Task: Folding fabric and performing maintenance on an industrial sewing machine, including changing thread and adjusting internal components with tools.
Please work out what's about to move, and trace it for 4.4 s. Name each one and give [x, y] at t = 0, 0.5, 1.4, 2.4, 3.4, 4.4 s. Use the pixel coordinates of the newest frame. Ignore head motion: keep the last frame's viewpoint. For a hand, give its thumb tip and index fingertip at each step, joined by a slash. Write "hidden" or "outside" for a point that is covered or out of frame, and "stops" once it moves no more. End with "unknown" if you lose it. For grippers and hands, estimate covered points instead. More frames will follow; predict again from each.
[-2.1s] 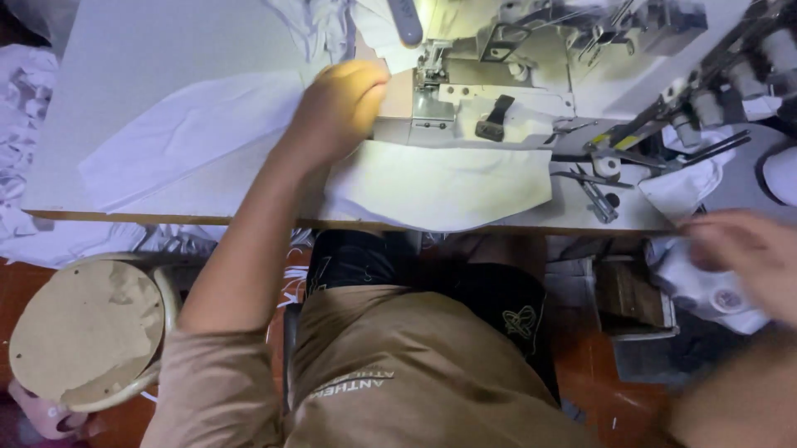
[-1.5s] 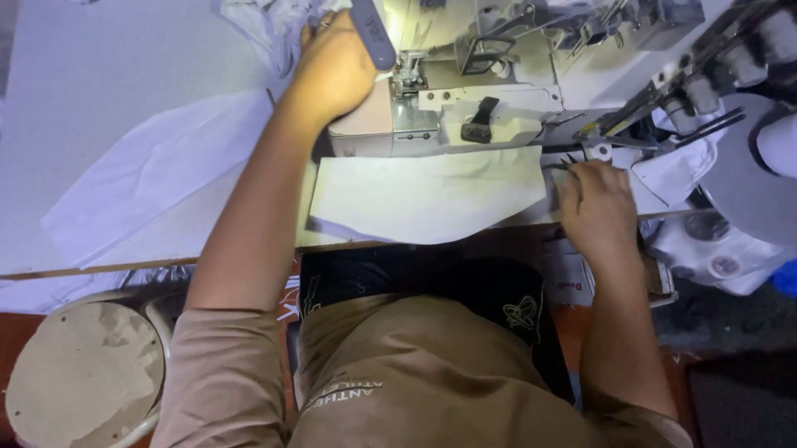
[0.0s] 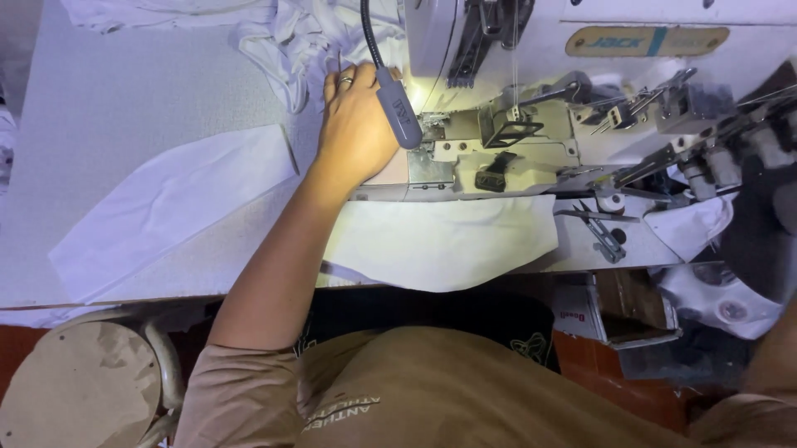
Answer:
metal thread snips: [603, 234] [603, 234] hidden [537, 269] [376, 293] [365, 330]
folded sewn white fabric piece: [334, 50] [320, 23] [308, 224] [277, 318] [297, 328] [331, 367]
left hand: [392, 114]/[396, 75] [358, 74]/[358, 71] [320, 282]/[299, 277] [273, 310]/[290, 305] [323, 326]/[335, 323] [345, 353]/[354, 363]

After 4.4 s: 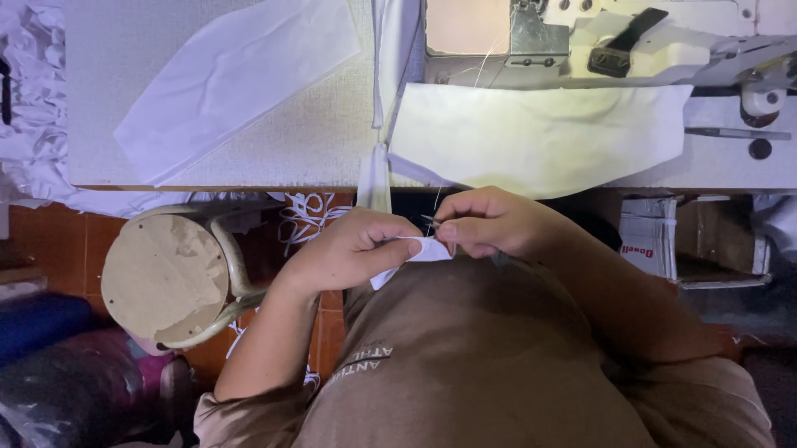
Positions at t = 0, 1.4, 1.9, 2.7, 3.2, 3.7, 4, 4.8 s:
metal thread snips: [435, 224] [584, 122] [570, 137] [615, 139] [533, 136] [564, 170] [667, 144] [639, 40]
flat white fabric panel: [538, 137] [538, 137] [538, 137] [538, 137] [538, 137] [538, 137] [552, 140] [364, 77]
folded sewn white fabric piece: [405, 253] [499, 142] [492, 151] [503, 147] [487, 138] [460, 139] [461, 139] [250, 34]
stack of curved white fabric panels: [237, 85] [237, 85] [237, 85] [237, 85] [237, 85] [237, 85] [237, 85] [178, 28]
sewing machine hinged front cover: [635, 47] [635, 47] [635, 47] [635, 47] [635, 47] [635, 47] [635, 47] [612, 55]
left hand: [416, 243]/[425, 254] [513, 105]/[529, 112] [519, 104]/[537, 122] [514, 117]/[527, 136] [494, 145]/[516, 139] [413, 131]/[419, 118] [430, 148]/[427, 139] [505, 63]/[497, 48]
right hand: [441, 230]/[440, 247] [594, 125]/[579, 114] [568, 131]/[566, 120] [591, 135]/[608, 109] [515, 146]/[505, 129] [547, 146]/[564, 167] [645, 136]/[676, 114] [626, 40]/[638, 29]

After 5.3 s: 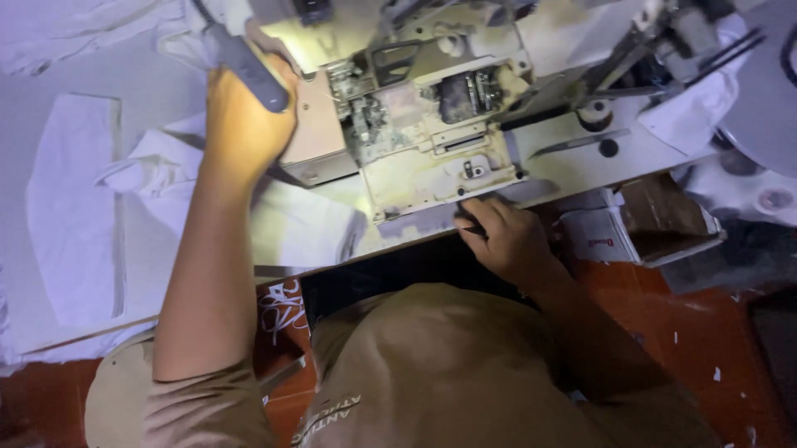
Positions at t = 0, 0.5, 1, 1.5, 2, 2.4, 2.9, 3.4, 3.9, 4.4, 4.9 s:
metal thread snips: [471, 223] [544, 165] [555, 181] stops
metal tweezers: [575, 143] [575, 143] [560, 134] [580, 108] [656, 130] [728, 148] [719, 97] [732, 75] [741, 57] [759, 81] [767, 189]
white sewing thread: hidden hidden hidden hidden hidden [593, 140] [602, 100] [596, 109] [594, 117] [611, 122] [748, 103]
left hand: [279, 85]/[288, 93] [287, 46]/[297, 54] [246, 75]/[255, 72] [221, 75]/[205, 59] [410, 197]/[409, 190] [596, 160]/[586, 158] [600, 128]/[592, 125] [593, 131]/[585, 133] [593, 141]/[581, 146] [614, 144]/[604, 149] [738, 121]/[757, 93]
right hand: [464, 221]/[469, 206] [547, 180]/[552, 156] [573, 132]/[581, 131] [595, 133]/[591, 114] [655, 151]/[640, 130] [719, 166]/[702, 144] [717, 120]/[705, 93] [729, 103]/[715, 78] [742, 81]/[723, 60] [759, 112]/[732, 97] [763, 197]/[732, 207]

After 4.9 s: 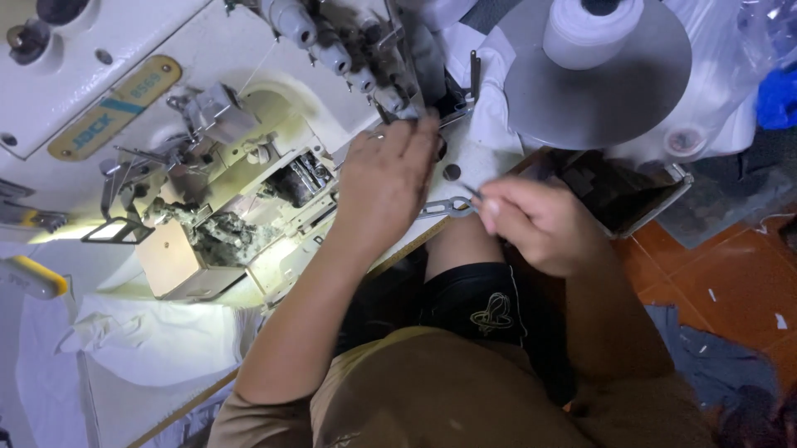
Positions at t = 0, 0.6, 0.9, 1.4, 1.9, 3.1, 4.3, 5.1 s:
metal tweezers: [477, 194] [451, 93] [448, 117] [453, 150] [434, 97] hidden [421, 99] [420, 96]
white sewing thread: [430, 131] [440, 164] [447, 184] [423, 152] [421, 127] [371, 112] [352, 119] [347, 119]
left hand: [432, 146]/[431, 121] [446, 187]/[456, 192] [470, 202]/[482, 211] [405, 150]/[424, 141] [417, 133]/[426, 139] [367, 119]/[366, 128] [346, 127]/[355, 148] [345, 128]/[352, 150]
right hand: [487, 199]/[470, 215] [430, 104]/[448, 134] [423, 139]/[419, 139] [431, 166]/[427, 165] [460, 115]/[434, 107] [442, 112]/[435, 116] [433, 110]/[432, 128] [432, 110]/[427, 125]

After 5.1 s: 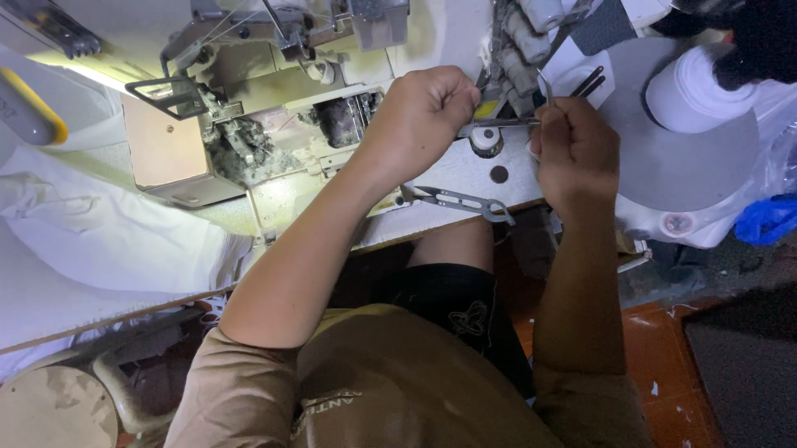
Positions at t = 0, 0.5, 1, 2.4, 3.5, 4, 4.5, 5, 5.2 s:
metal tweezers: [548, 93] [544, 96] [552, 91] [547, 98] [533, 108] [536, 106] [539, 103] [543, 104] [547, 102]
white sewing thread: [479, 85] [469, 96] [480, 91] [459, 98] [455, 82] [458, 101] [478, 121] [494, 127] [490, 129]
left hand: [472, 93]/[467, 120] [456, 102]/[454, 130] [473, 94]/[462, 126] [452, 95]/[448, 129] [448, 80]/[436, 116] [454, 102]/[434, 134] [468, 132]/[471, 136] [485, 133]/[486, 148] [482, 135]/[483, 149]
right hand: [555, 113]/[537, 125] [553, 116]/[533, 128] [559, 112]/[540, 128] [553, 115]/[535, 126] [534, 125]/[521, 128] [539, 119]/[524, 126] [549, 122]/[538, 115] [550, 120]/[540, 120] [555, 126]/[544, 129]

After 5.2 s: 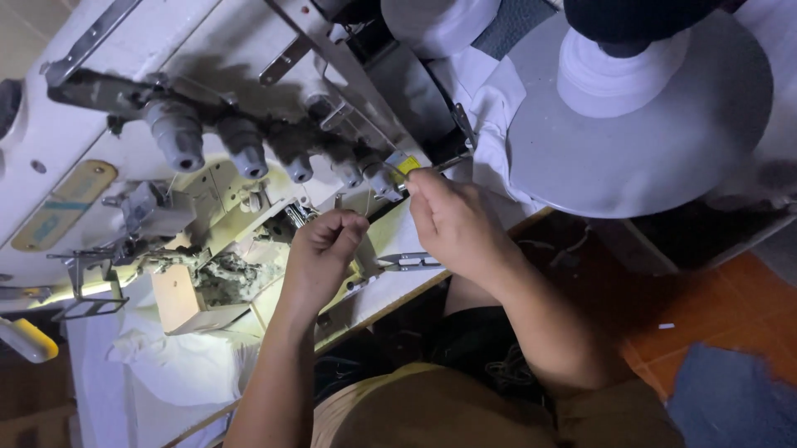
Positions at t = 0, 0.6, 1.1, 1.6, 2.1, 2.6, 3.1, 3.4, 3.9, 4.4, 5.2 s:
metal tweezers: [398, 173] [385, 194] [362, 191] [346, 200] [389, 227] [451, 91] [472, 193] [482, 240] [496, 304] [356, 362] hidden
white sewing thread: [369, 212] [339, 223] [301, 232] [263, 253] [201, 268] [186, 285] [185, 282] [147, 276] [279, 364] [283, 368] [328, 400]
left hand: [361, 221]/[370, 232] [331, 240]/[339, 253] [294, 249]/[299, 265] [259, 266]/[267, 278] [184, 255]/[209, 265] [162, 272]/[183, 275] [149, 260]/[181, 261] [103, 249]/[144, 249] [269, 403]/[288, 406] [253, 346]/[266, 351] [273, 447]/[269, 398]
right hand: [417, 191]/[411, 196] [397, 202]/[388, 212] [375, 210]/[366, 217] [354, 214]/[338, 221] [391, 253]/[381, 248] [403, 127]/[410, 163] outside [373, 39]/[391, 3] [496, 294]/[476, 280] [343, 384]/[343, 354] [335, 430]/[342, 430]

